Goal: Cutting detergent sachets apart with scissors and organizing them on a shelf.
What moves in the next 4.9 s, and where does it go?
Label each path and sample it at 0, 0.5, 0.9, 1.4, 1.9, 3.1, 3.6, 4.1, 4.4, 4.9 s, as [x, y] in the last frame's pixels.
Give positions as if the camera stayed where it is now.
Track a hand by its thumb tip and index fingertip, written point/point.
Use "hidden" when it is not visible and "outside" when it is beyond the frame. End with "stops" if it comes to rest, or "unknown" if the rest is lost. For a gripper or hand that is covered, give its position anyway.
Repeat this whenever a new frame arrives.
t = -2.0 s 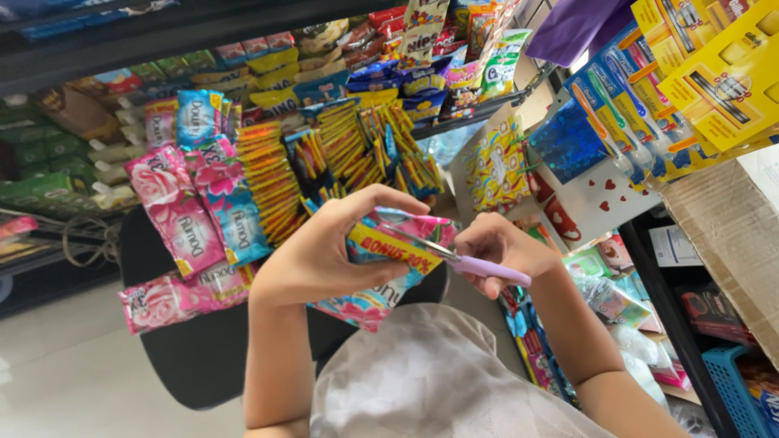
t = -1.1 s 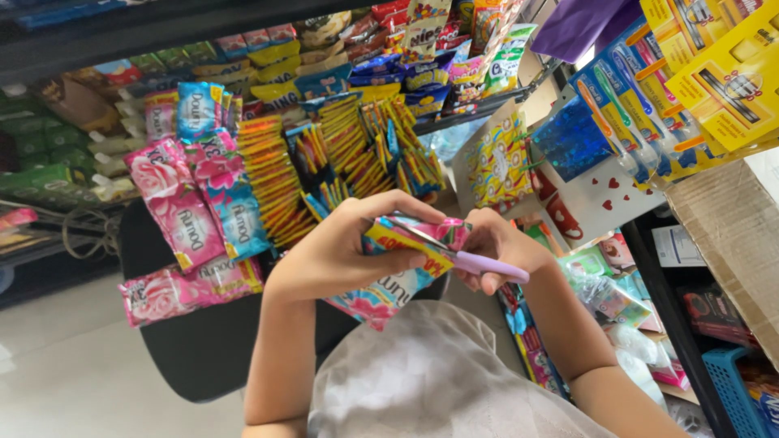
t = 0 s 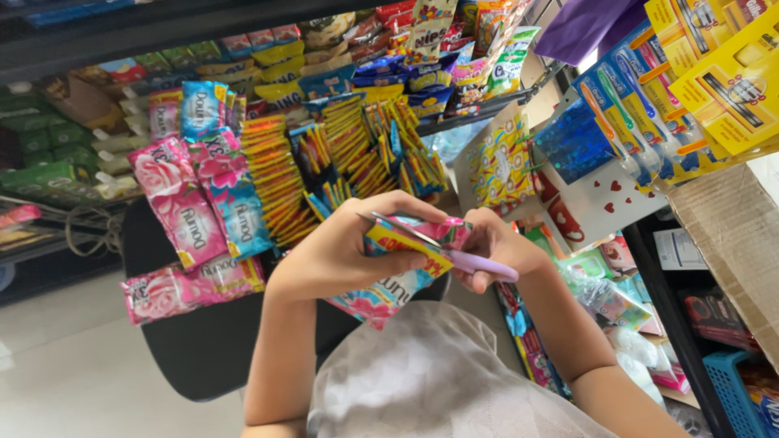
lilac-handled scissors: [452, 255] [449, 256] [447, 256] [442, 253] [405, 272] [385, 266] stops
strip of blue Downy sachets: [397, 268] [396, 269] [397, 270] [401, 269] [342, 236] [299, 293] [312, 286] stops
single blue Downy sachet: hidden hidden hidden hidden hidden [376, 196] [329, 196] [328, 202] [330, 200] [340, 201]
left hand: [423, 265]/[441, 219] [422, 268]/[445, 223] [423, 270]/[444, 221] [433, 268]/[450, 221] [348, 206]/[345, 188] [233, 325]/[241, 341] [268, 271]/[242, 254] [337, 222]/[316, 184] [336, 217]/[319, 184] [322, 216]/[318, 196]
right hand: [482, 289]/[455, 262] [476, 289]/[456, 262] [472, 288]/[457, 262] [450, 274]/[444, 260] [417, 294]/[409, 271] [380, 202]/[375, 197] [325, 210]/[334, 210] [335, 216]/[343, 213] [333, 219]/[338, 214] [367, 202]/[374, 204]

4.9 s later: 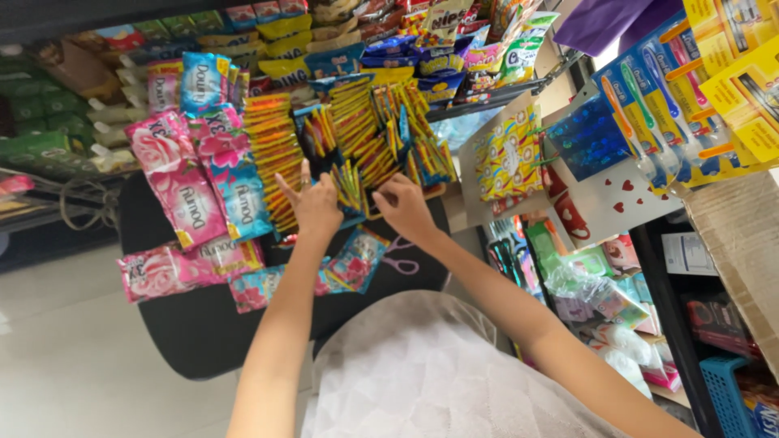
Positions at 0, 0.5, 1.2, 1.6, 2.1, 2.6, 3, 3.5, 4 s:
lilac-handled scissors: [394, 257] [394, 257] [394, 257] [394, 257] [395, 255] [440, 270] [397, 251] [431, 276] [449, 220]
strip of blue Downy sachets: [319, 279] [319, 279] [319, 279] [319, 279] [305, 280] [337, 291] [361, 281] [348, 268] [325, 205]
left hand: [326, 204]/[323, 183] [332, 175]/[321, 167] [343, 177]/[325, 164] [336, 185]/[328, 172] [345, 278]/[340, 263] [352, 283]/[340, 275] [361, 298]/[345, 289] [285, 296]/[348, 248] [340, 216]/[343, 197]
right hand: [375, 193]/[382, 195] [335, 209]/[339, 192] [354, 213]/[365, 212] [369, 258]/[372, 251] [410, 261]/[408, 249] [464, 281]/[462, 271] [392, 291]/[378, 274] [382, 268]/[401, 238] [430, 247]/[429, 214]

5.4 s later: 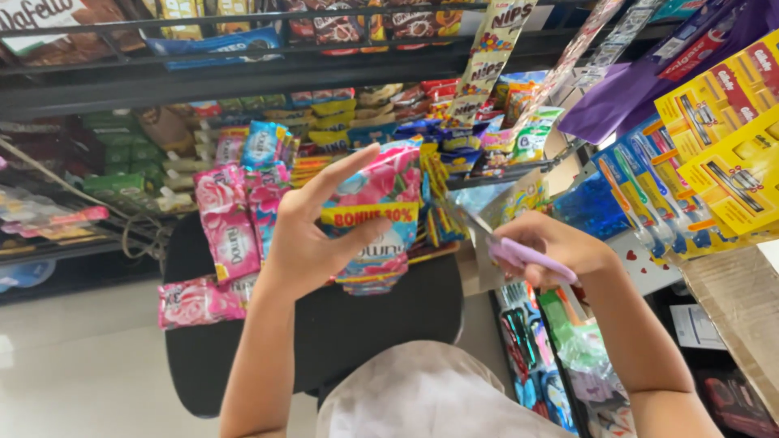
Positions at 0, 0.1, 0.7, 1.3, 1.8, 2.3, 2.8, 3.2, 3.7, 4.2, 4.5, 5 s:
lilac-handled scissors: [497, 245] [502, 255] [492, 259] [490, 256] [487, 257] [488, 257] [486, 255] [475, 257] [474, 258] [474, 257] [468, 265] [468, 269]
strip of blue Downy sachets: [375, 219] [379, 220] [396, 253] [402, 248] [400, 254] [401, 252] [398, 252] [403, 256] [404, 258] [413, 256] [423, 266] [429, 267]
left hand: [387, 226]/[372, 150] [393, 231]/[378, 152] [413, 259]/[417, 170] [417, 258]/[422, 169] [419, 264]/[430, 181] [413, 264]/[427, 179] [413, 257]/[414, 208] [425, 262]/[433, 198] [425, 265]/[436, 198] [425, 261]/[431, 208] [440, 275]/[452, 222] [444, 280]/[457, 227]
right hand: [530, 277]/[519, 259] [548, 293]/[518, 274] [543, 309]/[520, 280] [540, 305]/[523, 278] [530, 308]/[531, 278] [520, 304]/[524, 282] [518, 299]/[522, 280] [512, 304]/[501, 279] [506, 306]/[512, 277] [517, 299]/[505, 280] [512, 302]/[465, 275] [509, 304]/[458, 261]

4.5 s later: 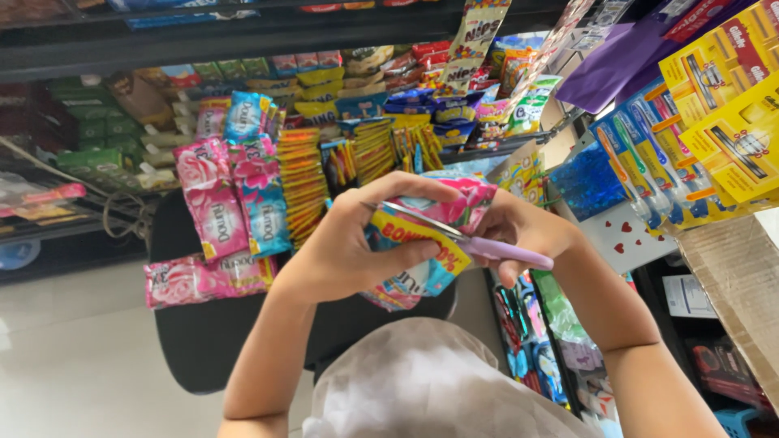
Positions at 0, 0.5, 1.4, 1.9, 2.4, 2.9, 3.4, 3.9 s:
lilac-handled scissors: [467, 242] [470, 243] [468, 246] [465, 252] [450, 247] [399, 284] [388, 288] [388, 288]
strip of blue Downy sachets: [420, 243] [425, 245] [432, 242] [444, 241] [423, 248] [331, 261] [345, 300] [334, 273]
left hand: [437, 253]/[450, 197] [441, 258]/[455, 202] [442, 267]/[461, 215] [454, 276]/[474, 229] [430, 255]/[442, 211] [312, 259]/[329, 253] [339, 301]/[349, 305] [345, 215]/[335, 191]
right hand: [512, 279]/[463, 251] [509, 281]/[456, 237] [502, 285]/[455, 236] [499, 293]/[442, 236] [490, 278]/[446, 232] [422, 294]/[418, 271] [374, 290]/[378, 286] [384, 158]/[391, 140]

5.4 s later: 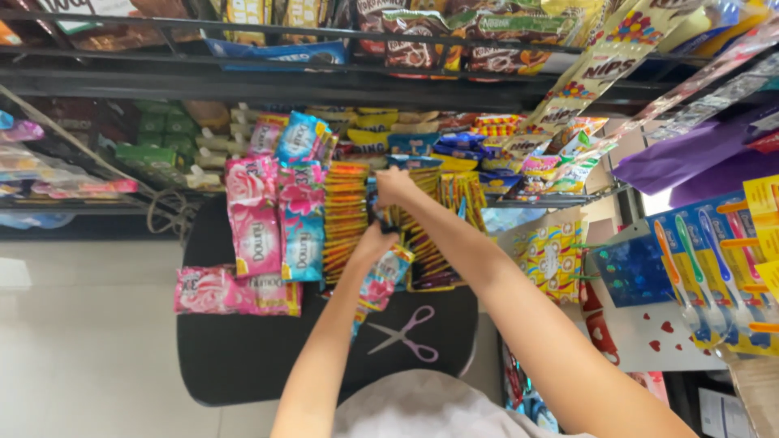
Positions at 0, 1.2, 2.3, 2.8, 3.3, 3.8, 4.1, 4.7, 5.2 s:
lilac-handled scissors: [403, 335] [403, 335] [403, 335] [403, 335] [403, 335] [425, 347] [436, 363] [545, 358] [531, 352]
strip of blue Downy sachets: [381, 280] [365, 309] [378, 324] [412, 301] [396, 288] [366, 314] [389, 337] [425, 381] [433, 392]
single blue Downy sachet: [377, 190] [384, 191] [407, 223] hidden hidden hidden hidden hidden hidden
left hand: [395, 234]/[390, 224] [365, 260]/[368, 243] [396, 288]/[388, 277] [417, 332]/[418, 313] [416, 314]/[410, 299] [369, 296]/[361, 286] [411, 325]/[310, 252] [435, 372]/[370, 284] [448, 392]/[369, 298]
right hand: [378, 212]/[384, 188] [387, 219]/[376, 208] [395, 294]/[403, 286] [484, 241]/[475, 216] [458, 374]/[451, 339] [449, 357]/[444, 345] [456, 374]/[452, 363] outside/[556, 386] outside/[560, 384]

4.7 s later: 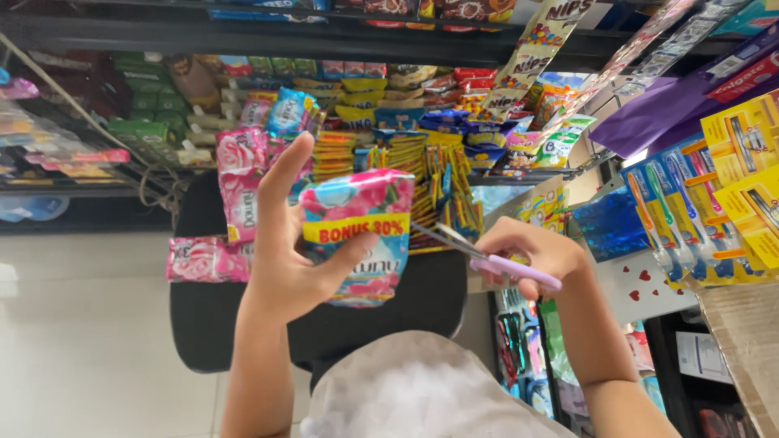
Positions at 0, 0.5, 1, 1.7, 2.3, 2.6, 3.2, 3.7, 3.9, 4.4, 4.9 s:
lilac-handled scissors: [484, 258] [468, 246] [470, 237] [473, 241] [473, 240] [471, 239] [470, 250] [462, 246] [462, 244] [464, 242] [453, 237]
strip of blue Downy sachets: [360, 236] [365, 238] [379, 236] [382, 239] [382, 240] [384, 241] [401, 255] [403, 252] [403, 251] [404, 253] [407, 245]
left hand: [372, 237]/[303, 143] [382, 248]/[301, 149] [391, 247]/[330, 141] [393, 251]/[342, 144] [395, 253]/[351, 148] [397, 252]/[378, 168] [415, 261]/[424, 210] [417, 258]/[426, 206] [414, 258]/[423, 207] [416, 258]/[426, 209] [423, 250]/[426, 198]
right hand: [537, 296]/[494, 280] [523, 296]/[493, 268] [514, 293]/[497, 261] [515, 294]/[506, 260] [504, 291]/[512, 260] [501, 286]/[514, 259] [519, 298]/[499, 268] [506, 295]/[499, 264] [504, 295]/[499, 260] [496, 290]/[500, 258] [490, 284]/[476, 256]

